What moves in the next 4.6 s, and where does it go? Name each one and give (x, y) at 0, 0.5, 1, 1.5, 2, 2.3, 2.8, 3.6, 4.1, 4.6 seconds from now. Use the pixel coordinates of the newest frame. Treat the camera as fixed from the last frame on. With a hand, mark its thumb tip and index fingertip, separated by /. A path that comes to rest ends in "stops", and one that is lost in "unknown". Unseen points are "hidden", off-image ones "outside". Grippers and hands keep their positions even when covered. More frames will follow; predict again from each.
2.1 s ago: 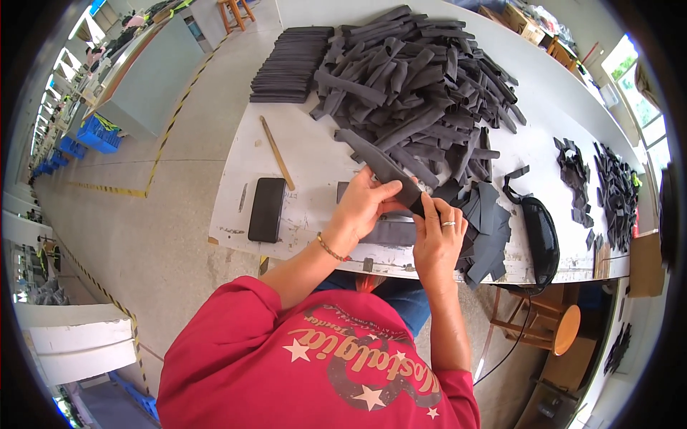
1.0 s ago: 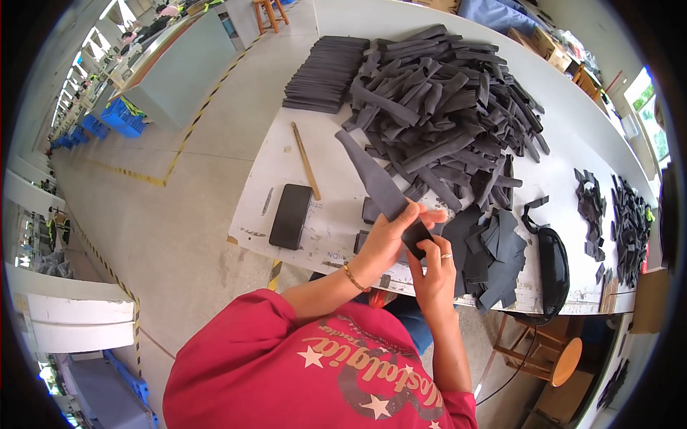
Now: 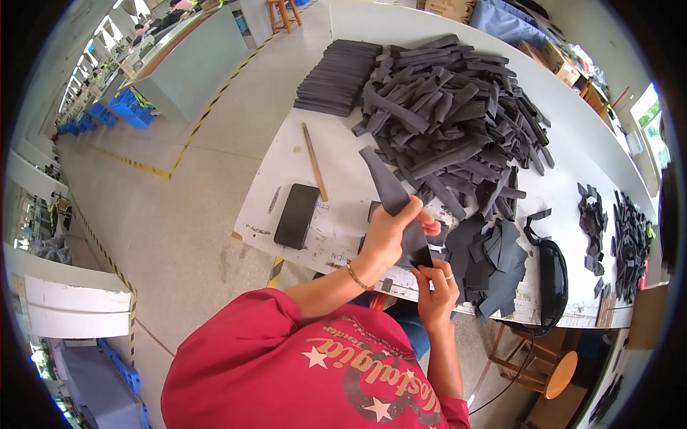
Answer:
dark gray fabric sleeve: (394, 199) (396, 205) (397, 205) (404, 194) (439, 202) (428, 209) (412, 221) (439, 229) stops
dark gray fabric sleeve: (447, 159) (447, 159) (447, 159) (447, 159) (447, 159) (447, 159) (447, 159) (451, 161) (437, 171) (395, 189)
left hand: (417, 201)/(424, 205) (411, 218)/(427, 228) (416, 226)/(430, 237) (407, 197)/(434, 205) (410, 206)/(435, 212) (399, 195)/(419, 199) (390, 207)/(386, 202) (431, 163)/(430, 160) (423, 175)/(422, 175) (397, 190)/(402, 188)
right hand: (416, 271)/(424, 271) (412, 263)/(421, 264) (413, 259)/(421, 258) (415, 241)/(424, 244) (441, 243)/(438, 243) (424, 242)/(427, 247) (443, 235)/(450, 236) (506, 243)/(511, 246) (498, 245)/(501, 247) (490, 254)/(499, 246)

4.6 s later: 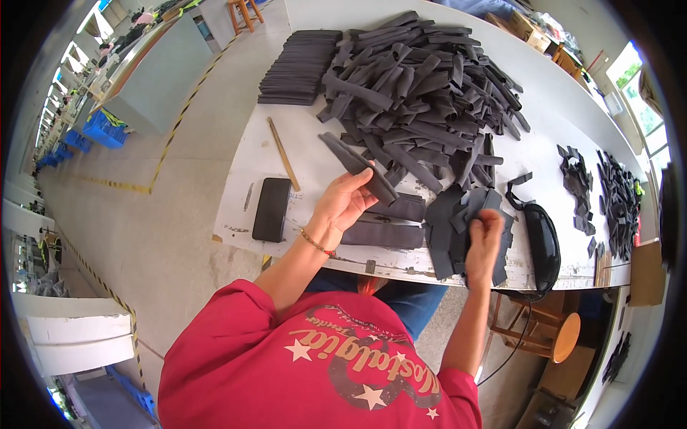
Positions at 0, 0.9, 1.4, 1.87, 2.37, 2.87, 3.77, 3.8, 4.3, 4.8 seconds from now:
dark gray fabric sleeve: (360, 168) (372, 181) (369, 174) (360, 173) (357, 178) (360, 181) (354, 176) (358, 179) (383, 218) (380, 233)
flat black insert strip: (477, 209) (408, 216) (401, 230) (395, 233) (393, 227) hidden hidden hidden hidden hidden
left hand: (364, 170)/(369, 166) (381, 176)/(389, 183) (397, 188)/(412, 196) (397, 193)/(416, 207) (394, 195)/(411, 206) (378, 179)/(398, 186) (353, 167)/(378, 163) (356, 169)/(380, 165) (349, 194)/(352, 191) (348, 200)/(345, 195)
right hand: (471, 222)/(478, 213) (417, 229)/(420, 217) (391, 228)/(406, 213) (388, 229)/(396, 217) (388, 237)/(396, 226) (399, 234)/(405, 234) (413, 208)/(411, 200) (407, 206)/(405, 201) (421, 223)/(420, 218) (427, 232)/(436, 226)

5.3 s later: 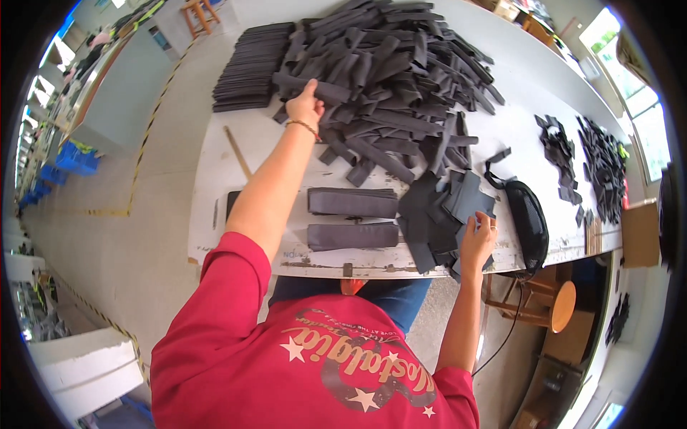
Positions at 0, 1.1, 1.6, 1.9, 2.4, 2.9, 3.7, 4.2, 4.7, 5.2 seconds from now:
dark gray fabric sleeve: (312, 88) (317, 157) (333, 175) (341, 192) (326, 173) (323, 189) (311, 190) (316, 187) (302, 194) (300, 193)
flat black insert strip: hidden (464, 213) (396, 220) (381, 212) (385, 218) (376, 229) (366, 223) (368, 224) (356, 221) (361, 226)
left hand: (314, 81)/(312, 93) (318, 148)/(334, 152) (338, 164)/(347, 160) (349, 172)/(356, 166) (358, 176)/(364, 161) (365, 177)/(375, 186) (358, 188)/(369, 198) (357, 178)/(367, 189) (352, 193)/(364, 198) (339, 163)/(342, 171)
right hand: (473, 219)/(478, 214) (460, 222)/(469, 208) (388, 232)/(399, 204) (390, 227)/(393, 209) (380, 224)/(394, 197) (369, 228)/(379, 214) (365, 238)/(373, 226) (365, 243)/(371, 241) (355, 233)/(358, 232) (357, 242)/(364, 242)

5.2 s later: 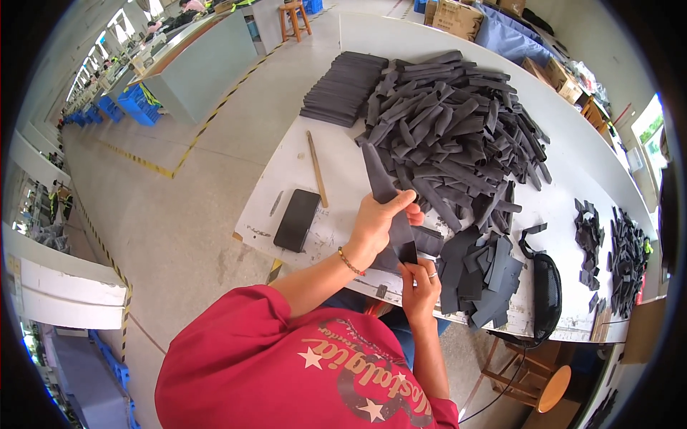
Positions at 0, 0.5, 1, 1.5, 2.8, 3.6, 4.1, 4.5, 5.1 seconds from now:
dark gray fabric sleeve: (389, 199) (389, 206) (388, 210) (382, 212) (402, 219) (422, 221) (420, 226) (404, 237) (404, 235)
left hand: (411, 192)/(410, 200) (412, 212)/(411, 231) (410, 217)/(412, 243) (389, 206)/(400, 201) (393, 217)/(404, 220) (414, 254)/(410, 262) (413, 255)/(407, 265) (380, 211)/(383, 211) (389, 196)/(384, 192)
right hand: (400, 267)/(407, 267) (402, 259)/(406, 259) (400, 257)/(406, 258) (411, 249)/(418, 244) (429, 253)/(434, 249) (433, 254)/(428, 252) (433, 254)/(426, 252) (427, 262)/(427, 255) (454, 249)/(460, 244)

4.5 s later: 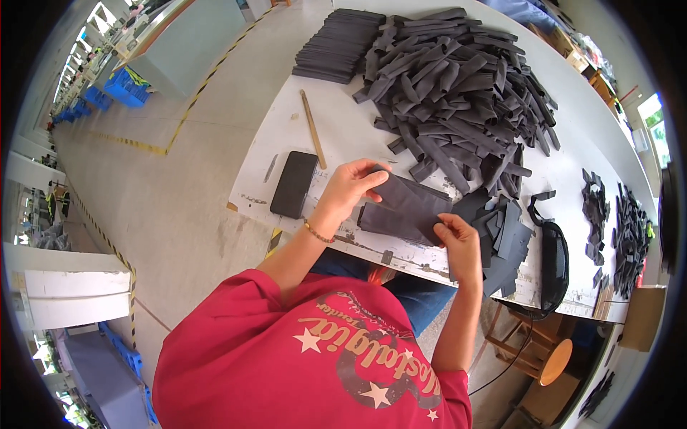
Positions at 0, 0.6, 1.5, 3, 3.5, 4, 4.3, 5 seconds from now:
dark gray fabric sleeve: (410, 199) (378, 184) stops
dark gray fabric sleeve: hidden hidden (387, 130) (407, 169) (397, 155) (392, 158) (392, 166) (393, 167)
flat black insert strip: hidden hidden (508, 214) (437, 207) (423, 217) (424, 223) hidden hidden
left hand: (384, 172)/(387, 172) (393, 154)/(387, 151) (371, 136)/(373, 136) (415, 166)/(418, 166) (432, 184)/(439, 185) (431, 185)/(440, 193) (429, 186)/(437, 194) (413, 175)/(434, 179)
right hand: (435, 226)/(435, 218) (462, 212)/(469, 207) (506, 228)/(507, 229) (446, 222)/(449, 206) (416, 219)/(435, 203) (414, 222)/(427, 212) (425, 222)/(429, 220) (426, 229)/(433, 232)

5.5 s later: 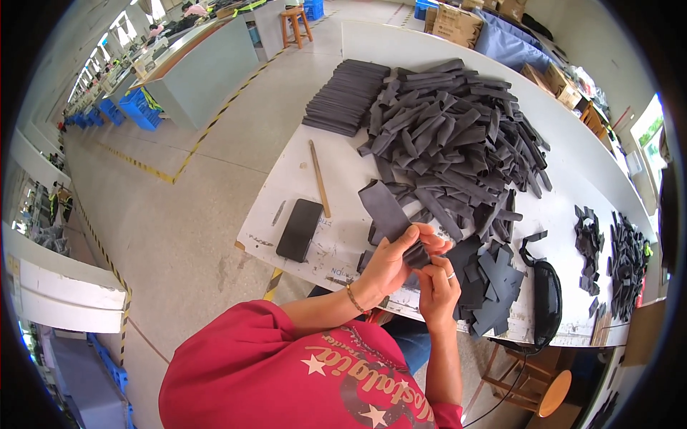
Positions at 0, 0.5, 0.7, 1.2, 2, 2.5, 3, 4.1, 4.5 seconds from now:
dark gray fabric sleeve: (393, 220) (401, 223) (401, 228) (405, 250) (402, 271) stops
dark gray fabric sleeve: (439, 214) (439, 214) (439, 214) (439, 214) (439, 214) (454, 196) (410, 201) (412, 212) (414, 209)
flat black insert strip: hidden hidden hidden hidden (500, 271) (493, 267) (478, 269) (437, 254) (439, 253)
left hand: (411, 226)/(429, 229) (405, 210)/(431, 205) (406, 217)/(431, 211) (379, 224)/(385, 225) (434, 222)/(437, 216) (446, 195)/(445, 192) (415, 206)/(417, 195) (422, 220)/(421, 213) (424, 218)/(424, 209)
right hand: (419, 269)/(426, 271) (439, 259)/(441, 263) (445, 255)/(443, 255) (443, 262)/(443, 264) (493, 277)/(495, 277) (490, 279)/(490, 280) (469, 269)/(484, 263) (440, 267)/(447, 252) (448, 267)/(450, 253)

